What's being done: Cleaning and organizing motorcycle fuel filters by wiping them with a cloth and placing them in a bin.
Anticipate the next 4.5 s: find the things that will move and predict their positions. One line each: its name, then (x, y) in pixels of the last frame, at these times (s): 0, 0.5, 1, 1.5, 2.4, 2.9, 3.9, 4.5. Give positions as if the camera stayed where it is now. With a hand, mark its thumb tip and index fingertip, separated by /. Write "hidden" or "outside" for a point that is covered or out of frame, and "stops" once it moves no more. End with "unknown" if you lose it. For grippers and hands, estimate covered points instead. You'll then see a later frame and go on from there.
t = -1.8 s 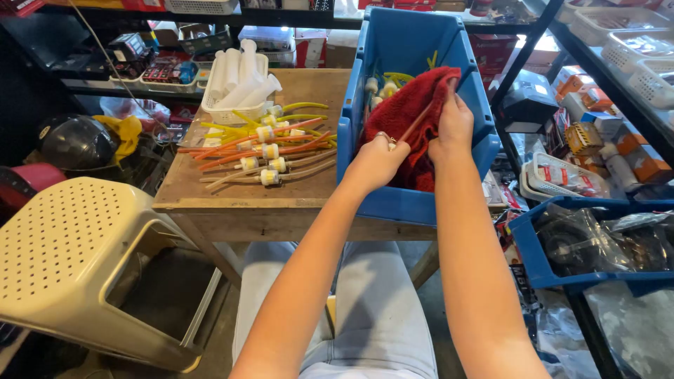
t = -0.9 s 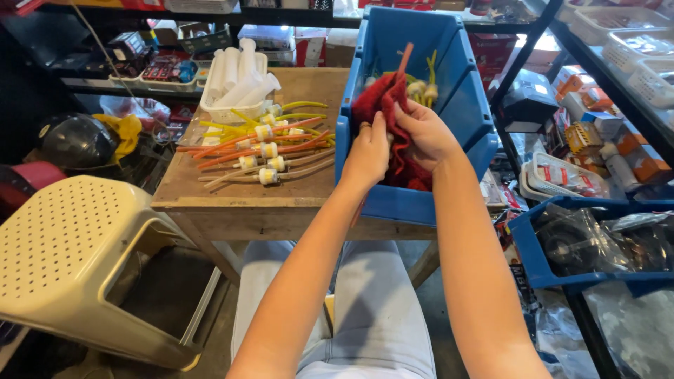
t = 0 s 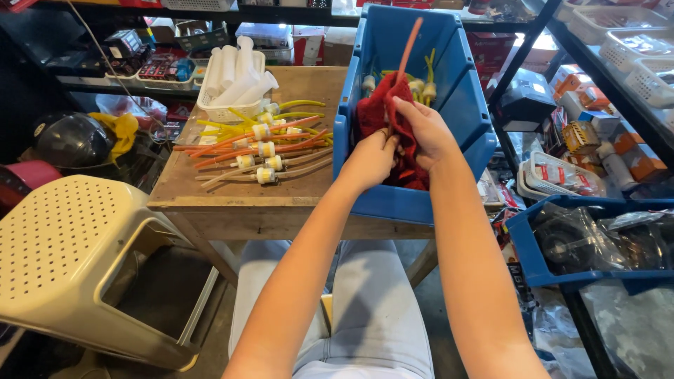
red cloth: (385, 118) (392, 117) (396, 126) (387, 117) (385, 123) (400, 128) (395, 130) (395, 150)
fuel filter with orange hoses: (393, 112) (402, 108) (397, 116) (399, 106) (384, 109) (387, 103) (389, 114) (373, 111)
left hand: (395, 137)/(393, 139) (393, 138)/(384, 134) (397, 133)/(398, 142) (386, 131)/(387, 138) (385, 124)/(396, 143) (388, 122)/(385, 144) (397, 126)/(393, 148) (390, 122)/(384, 144)
right hand: (394, 94)/(393, 105) (396, 98)/(401, 97) (411, 88)/(405, 108) (378, 111)/(379, 112) (422, 81)/(388, 99) (396, 98)/(397, 104) (410, 90)/(408, 111) (379, 104)/(380, 115)

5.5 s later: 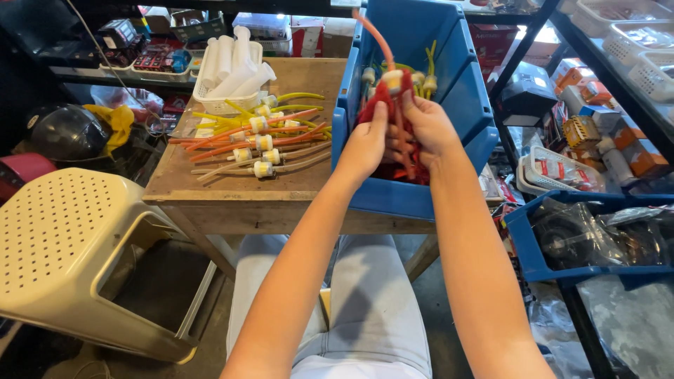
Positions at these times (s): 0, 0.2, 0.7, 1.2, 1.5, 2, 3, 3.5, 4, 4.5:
red cloth: (390, 128) (394, 125) (403, 125) (405, 127) (408, 130) (405, 158) (415, 118) (381, 136) (387, 136) (412, 122)
fuel filter with orange hoses: (393, 81) (400, 78) (403, 74) (416, 60) (420, 76) (378, 93) (355, 41) (308, 56) (315, 60) (269, 56)
left hand: (390, 104)/(407, 138) (400, 114)/(399, 134) (383, 109)/(398, 131) (391, 109)/(390, 125) (380, 104)/(387, 111) (391, 103)/(389, 95) (376, 52)/(386, 61) (315, 53)/(328, 62) (328, 60)/(341, 66) (283, 61)/(271, 49)
right hand: (403, 87)/(392, 107) (411, 82)/(400, 99) (411, 92)/(400, 95) (418, 79)/(407, 92) (433, 76)/(427, 91) (375, 121)/(369, 115) (462, 73)/(441, 66) (391, 124)/(382, 120) (405, 87)/(387, 112) (459, 79)/(437, 93)

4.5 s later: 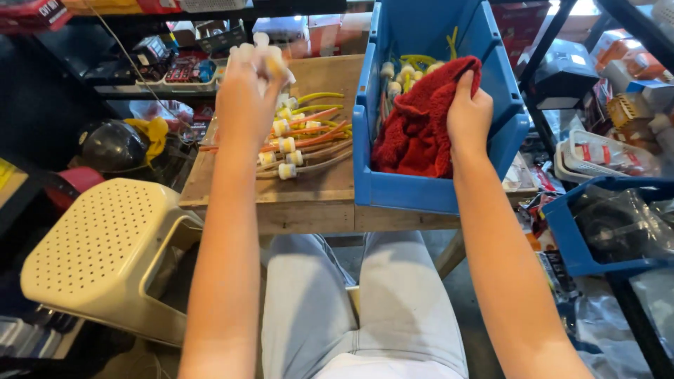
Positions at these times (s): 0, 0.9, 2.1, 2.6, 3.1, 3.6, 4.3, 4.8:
red cloth: (423, 121) (590, 34) (516, 33) (469, 63) (472, 87) (460, 85) (465, 82) (475, 92)
fuel filter with orange hoses: (274, 68) hidden (279, 136) stops
fuel filter with orange hoses: hidden hidden (387, 72) (392, 89) (391, 93) stops
left hand: (288, 72)/(275, 62) (295, 109)/(298, 96) (402, 67)/(383, 68) (397, 108)/(386, 59) (388, 108)/(382, 75) (388, 108)/(380, 78) (384, 104)/(383, 66) (390, 102)/(386, 66)
right hand: (469, 73)/(448, 89) outside (529, 34)/(505, 69) (437, 81)/(444, 91) (415, 100)/(402, 83) (425, 97)/(411, 84) (411, 102)/(401, 60) (442, 73)/(427, 79)

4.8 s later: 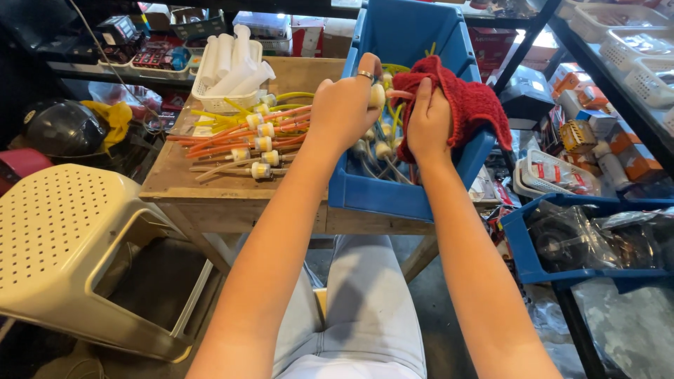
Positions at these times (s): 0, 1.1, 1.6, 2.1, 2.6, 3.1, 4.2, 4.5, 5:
red cloth: (455, 103) (430, 96) (442, 97) (430, 109) (403, 112) (407, 111) (418, 109) (416, 99) (408, 118)
fuel filter with orange hoses: (375, 96) (368, 82) (370, 89) (370, 92) (367, 84) (372, 94) stops
left hand: (376, 105)/(375, 70) (376, 94)/(378, 77) (376, 101)/(382, 82) (375, 102)/(377, 86) (371, 94)/(373, 78) (373, 103)/(377, 84) stops
right hand: (427, 82)/(412, 87) (475, 71)/(445, 66) (460, 72)/(466, 55) (472, 72)/(444, 74) (434, 79)/(408, 82) (418, 89)/(408, 77) (430, 83)/(425, 70) (429, 91)/(432, 63) (419, 81)/(415, 69)

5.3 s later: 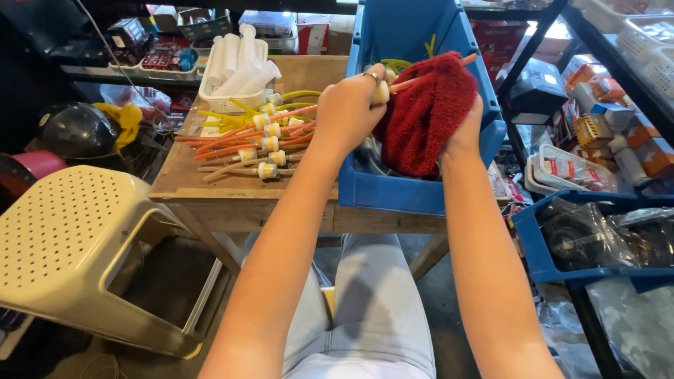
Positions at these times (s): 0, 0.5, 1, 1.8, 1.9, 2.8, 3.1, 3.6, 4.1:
red cloth: (425, 114) (430, 115) (418, 123) (396, 130) (401, 131) (412, 115) (426, 117) (407, 114) (408, 123)
fuel filter with orange hoses: (380, 92) (379, 94) (379, 93) (381, 96) (382, 97) (409, 91) (415, 84) (414, 84) (394, 100)
left hand: (380, 99)/(383, 79) (381, 101)/(385, 84) (383, 101)/(384, 83) (371, 103)/(380, 85) (376, 109)/(378, 88) (411, 100)/(420, 71) (416, 102)/(394, 89) (400, 106)/(403, 115) (412, 108)/(393, 124)
right hand: (431, 76)/(429, 67) (436, 72)/(432, 68) (439, 78)/(432, 79) (404, 96)/(401, 87) (405, 93)/(402, 81) (407, 95)/(409, 77) (423, 78)/(420, 80) (414, 81)/(406, 96) (392, 95)/(396, 99)

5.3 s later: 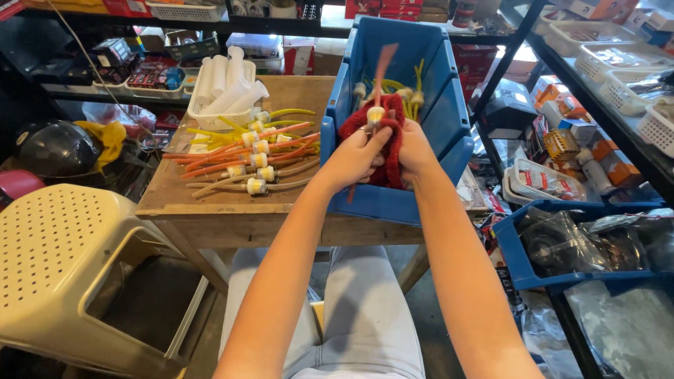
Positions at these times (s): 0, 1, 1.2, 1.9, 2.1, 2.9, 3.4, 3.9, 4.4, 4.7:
red cloth: (383, 137) (381, 131) (381, 131) (369, 144) (371, 152) (374, 143) (358, 145) (372, 138) (378, 146) (385, 146)
fuel filter with orange hoses: (375, 116) (384, 99) (388, 94) (383, 100) (370, 108) (355, 91) (332, 74) (323, 63) (237, 60) (226, 103)
left hand: (389, 128)/(387, 144) (377, 122)/(380, 161) (376, 118)/(381, 146) (390, 99)/(379, 82) (385, 106)/(356, 79) (354, 83)/(347, 78) (330, 65)/(324, 58) (328, 61)/(314, 47) (225, 59)/(223, 53) (241, 85)/(234, 86)
right hand: (398, 102)/(386, 122) (394, 98)/(382, 120) (387, 102)/(386, 121) (382, 120)/(372, 121) (372, 131)/(364, 128) (414, 106)/(389, 112) (373, 129)/(359, 126) (385, 111)/(373, 106) (416, 102)/(398, 132) (434, 101)/(407, 123)

